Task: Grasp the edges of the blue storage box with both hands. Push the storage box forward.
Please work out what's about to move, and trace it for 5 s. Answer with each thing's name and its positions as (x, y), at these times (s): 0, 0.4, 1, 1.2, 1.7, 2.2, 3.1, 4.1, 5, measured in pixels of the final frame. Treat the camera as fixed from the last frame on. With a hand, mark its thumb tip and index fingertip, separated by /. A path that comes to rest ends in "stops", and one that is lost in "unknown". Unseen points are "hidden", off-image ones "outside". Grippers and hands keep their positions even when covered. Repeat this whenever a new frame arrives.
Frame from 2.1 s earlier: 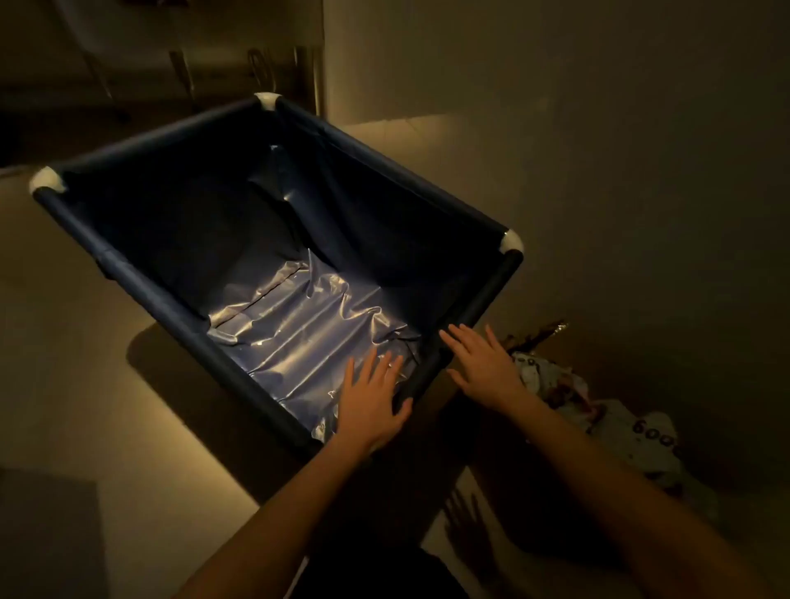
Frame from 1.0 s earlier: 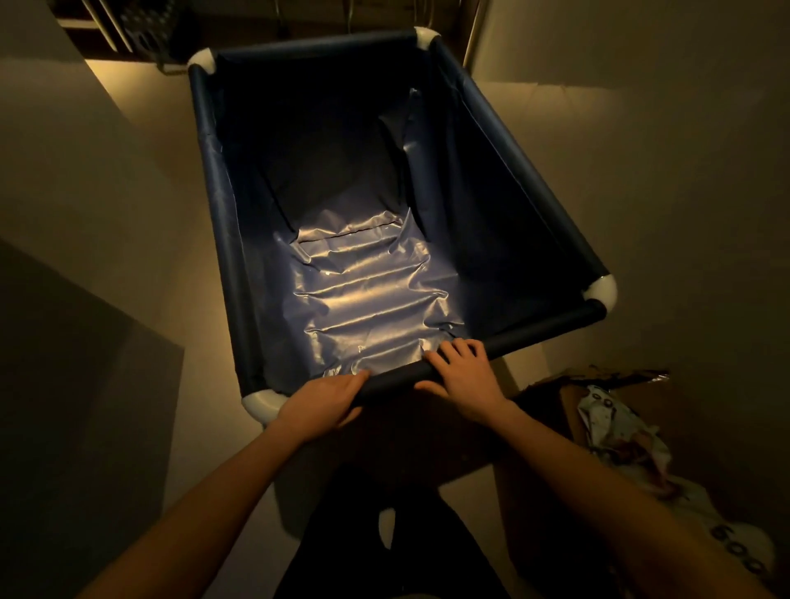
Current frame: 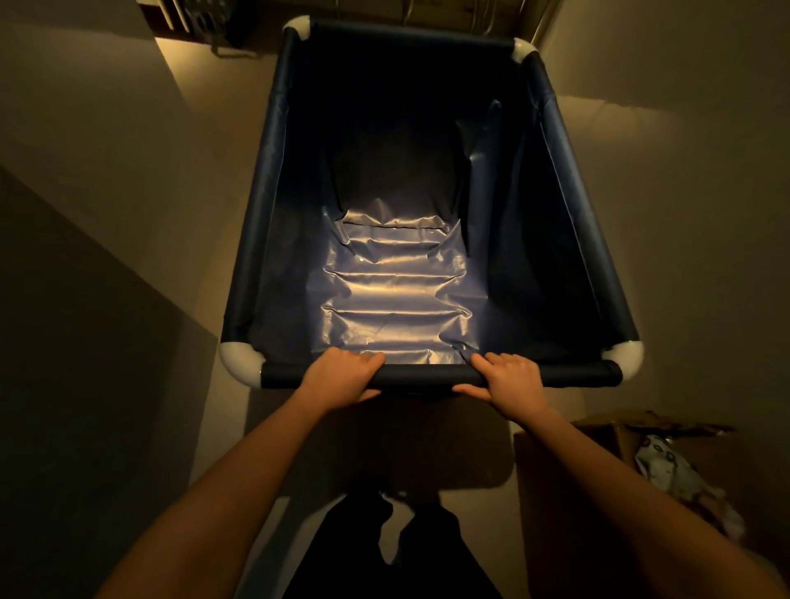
dark blue fabric laundry cart: (417, 207) (417, 183) (427, 108) (432, 83) (438, 47) (449, 72) (489, 117) (460, 23) outside
left hand: (384, 383)/(380, 359) (389, 354)/(382, 333) (413, 256)/(395, 245) (420, 222)/(404, 214) (429, 167)/(411, 163) (436, 193)/(413, 188) (516, 247)/(492, 245) (475, 137)/(453, 139) (450, 60)/(426, 76)
right hand: (456, 376)/(479, 364) (459, 342)/(481, 335) (463, 247)/(483, 243) (469, 215)/(485, 211) (471, 159)/(479, 163) (477, 186)/(482, 187) (562, 228)/(553, 224) (513, 116)/(507, 126) (472, 61)/(476, 64)

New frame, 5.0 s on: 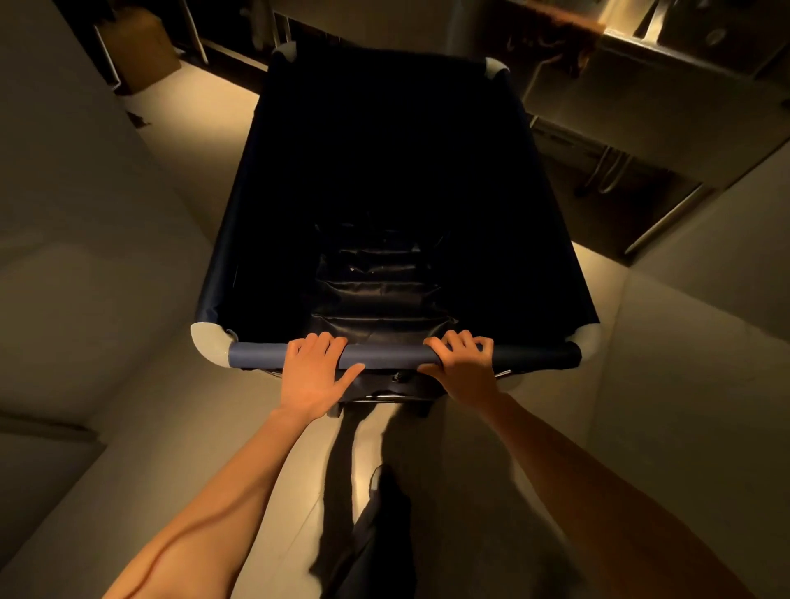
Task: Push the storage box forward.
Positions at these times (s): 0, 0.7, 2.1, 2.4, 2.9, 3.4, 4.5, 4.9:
dark blue fabric laundry cart: (395, 212) (423, 180) (478, 197) (447, 148) (413, 100) (453, 108) (450, 75) (405, 52)
left hand: (362, 358)/(338, 351) (390, 310)/(363, 303) (486, 328)/(448, 330) (461, 265)/(434, 267) (428, 210)/(406, 210) (467, 209)/(439, 213) (484, 170)/(460, 178) (427, 145)/(404, 151)
right hand: (417, 358)/(438, 348) (441, 309)/(452, 299) (523, 325)/(522, 305) (503, 256)/(502, 246) (469, 201)/(469, 192) (500, 209)/(495, 193) (510, 167)/(502, 151) (457, 145)/(450, 128)

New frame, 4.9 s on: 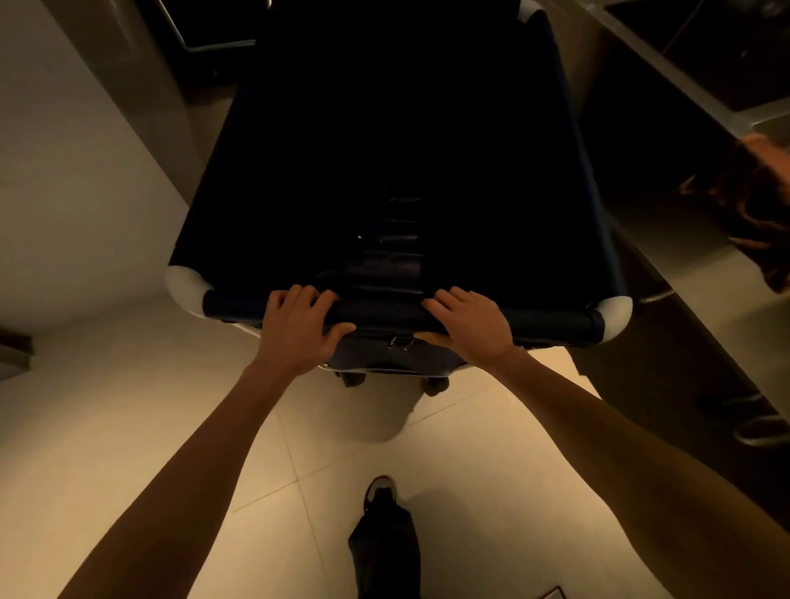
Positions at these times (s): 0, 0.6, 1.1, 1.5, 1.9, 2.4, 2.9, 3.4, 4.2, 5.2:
dark blue fabric laundry cart: (401, 167) (368, 218) (368, 389) (355, 524) outside (469, 451) (473, 296) (417, 158) (353, 95) (466, 323)
left hand: (349, 324)/(326, 307) (302, 372)/(282, 350) outside/(243, 556) outside outside outside (489, 511)/(434, 489) (457, 315)/(417, 323) (329, 220)/(290, 230) (451, 519)/(388, 495)
right hand: (421, 336)/(428, 303) (378, 382)/(394, 353) (367, 598)/(387, 556) outside outside outside (544, 481)/(538, 443) (507, 302)/(499, 283) (387, 225)/(394, 200) (518, 484)/(511, 442)

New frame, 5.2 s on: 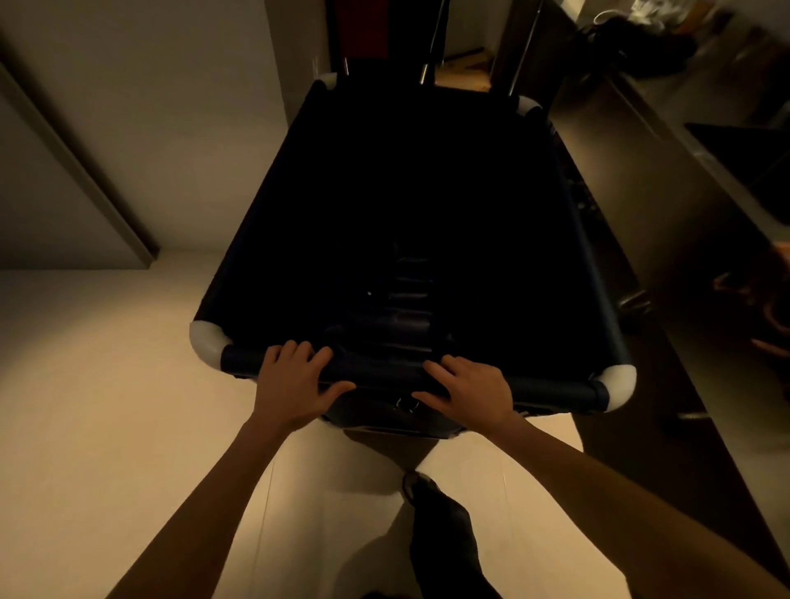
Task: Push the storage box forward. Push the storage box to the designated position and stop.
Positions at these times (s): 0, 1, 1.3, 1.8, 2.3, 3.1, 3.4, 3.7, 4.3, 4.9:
dark blue fabric laundry cart: (420, 247) (471, 212) (477, 174) (448, 124) (416, 82) (402, 50) (400, 38) (398, 30) (382, 14) (377, 5)
left hand: (353, 374)/(323, 360) (444, 347)/(405, 347) (462, 290)/(427, 296) (430, 215)/(399, 224) (398, 159)/(374, 169) (382, 116)/(362, 127) (379, 100)/(359, 112) (376, 87)/(357, 100) (360, 63)/(343, 77) (361, 49)/(347, 65)
right hand: (417, 388)/(428, 361) (507, 345)/(501, 329) (516, 282)/(509, 272) (474, 218)/(472, 208) (437, 160)/(439, 161) (417, 120)/(421, 122) (412, 110)/(416, 107) (409, 97)/(412, 95) (390, 76)/(394, 74) (390, 62)/(395, 63)

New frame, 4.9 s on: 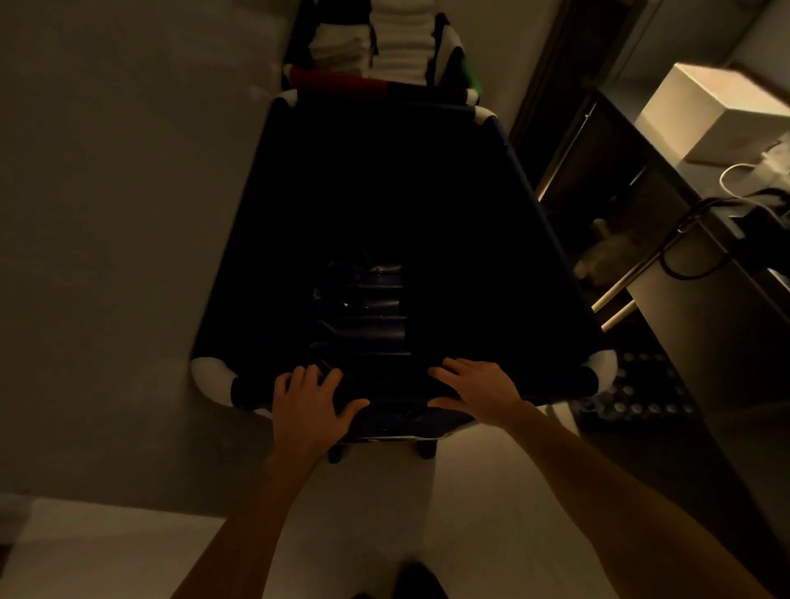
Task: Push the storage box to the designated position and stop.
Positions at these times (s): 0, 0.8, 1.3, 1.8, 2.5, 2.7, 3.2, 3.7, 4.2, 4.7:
dark blue fabric laundry cart: (393, 259) (400, 223) (400, 236) (394, 219) (393, 225) (393, 228) (414, 220) (437, 215) (426, 220) (428, 220)
left hand: (365, 389)/(331, 384) (367, 340)/(329, 347) (367, 375)/(331, 354) (367, 347)/(332, 330) (363, 353)/(327, 340) (373, 358)/(353, 340) (433, 359)/(411, 341) (469, 344)/(436, 341) (465, 350)/(433, 346) (462, 345)/(437, 326)
right hand: (429, 395)/(433, 365) (420, 356)/(424, 329) (425, 378)/(428, 352) (425, 358)/(424, 326) (502, 339)/(503, 333) (497, 347)/(499, 334) (509, 338)/(498, 328) (511, 343)/(494, 325) (521, 339)/(499, 327) (518, 339)/(500, 323)

